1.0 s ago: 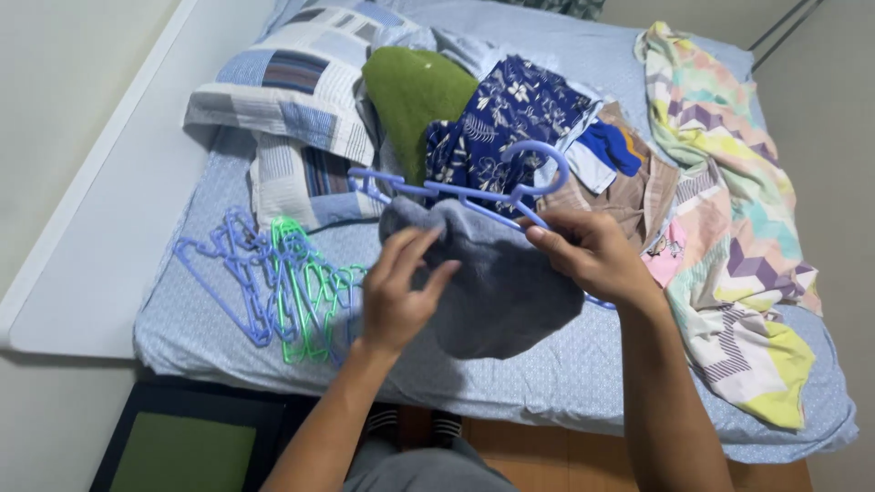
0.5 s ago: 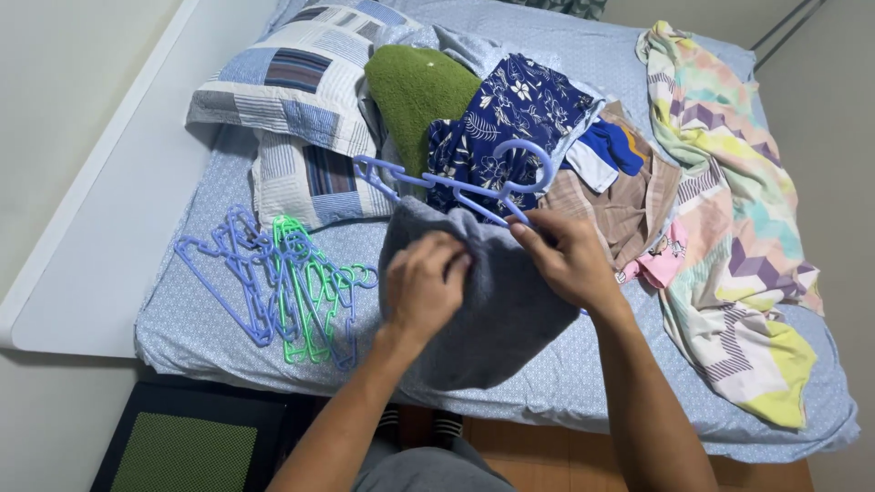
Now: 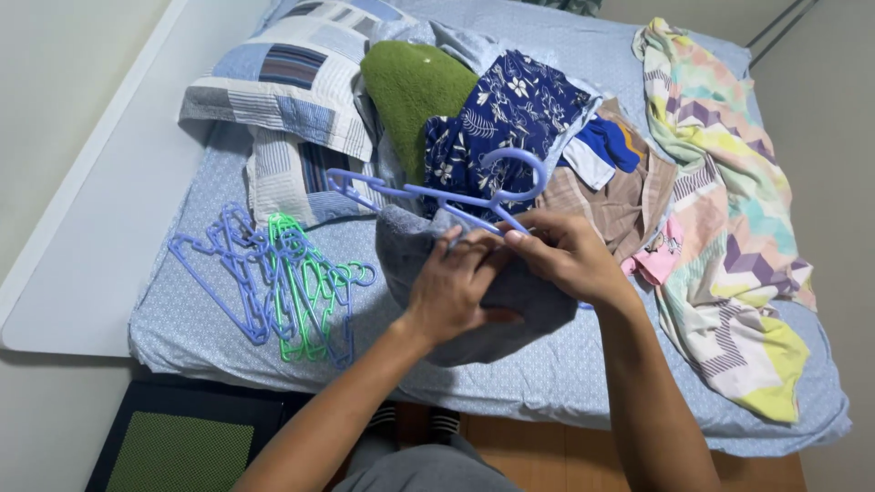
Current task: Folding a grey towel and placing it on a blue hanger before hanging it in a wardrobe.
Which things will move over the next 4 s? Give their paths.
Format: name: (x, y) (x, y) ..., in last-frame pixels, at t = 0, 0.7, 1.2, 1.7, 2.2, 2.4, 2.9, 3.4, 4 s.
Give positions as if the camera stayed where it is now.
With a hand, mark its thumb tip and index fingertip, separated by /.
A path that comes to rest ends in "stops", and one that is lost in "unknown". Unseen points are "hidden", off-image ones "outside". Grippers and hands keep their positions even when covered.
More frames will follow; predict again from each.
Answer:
grey towel: (481, 294) (484, 316) (476, 288) (452, 301) (359, 283) (322, 303) outside outside outside
blue plastic hanger: (481, 208) (477, 225) (492, 209) (467, 209) (391, 223) (347, 268) (130, 449) outside outside
left hand: (521, 319)/(508, 246) (470, 300)/(465, 248) (409, 242)/(399, 239) (335, 233)/(334, 235) (422, 292)/(424, 273) (360, 306)/(365, 286) (162, 462)/(172, 430) outside outside
right hand: (515, 238)/(503, 233) (506, 250)/(499, 245) (522, 240)/(513, 242) (501, 242)/(489, 234) (421, 251)/(406, 242) (370, 288)/(350, 265) (156, 450)/(144, 437) outside outside

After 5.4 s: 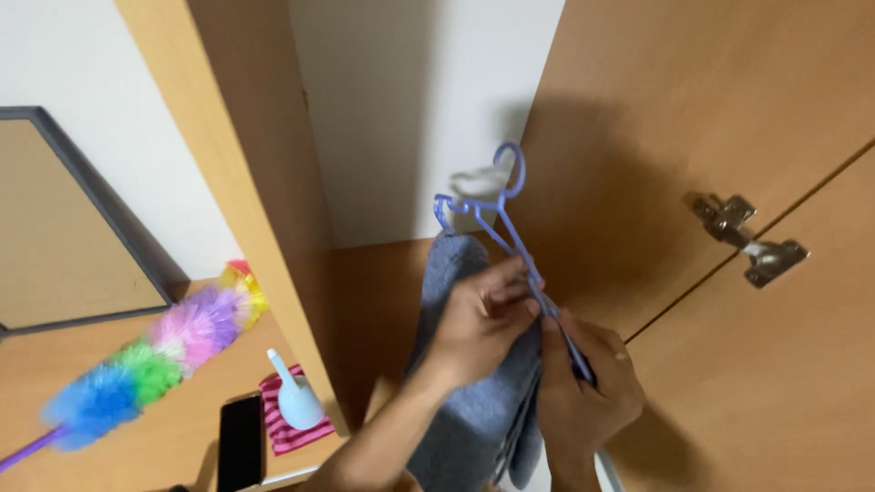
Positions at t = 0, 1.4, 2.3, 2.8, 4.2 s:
grey towel: (476, 383) (432, 163) (371, 155) (374, 147) (503, 203)
blue plastic hanger: (520, 253) outside outside outside hidden
left hand: (532, 299)/(535, 261) outside outside outside (723, 365)/(732, 340)
right hand: (554, 326)/(570, 315) outside outside outside (771, 392)/(788, 380)

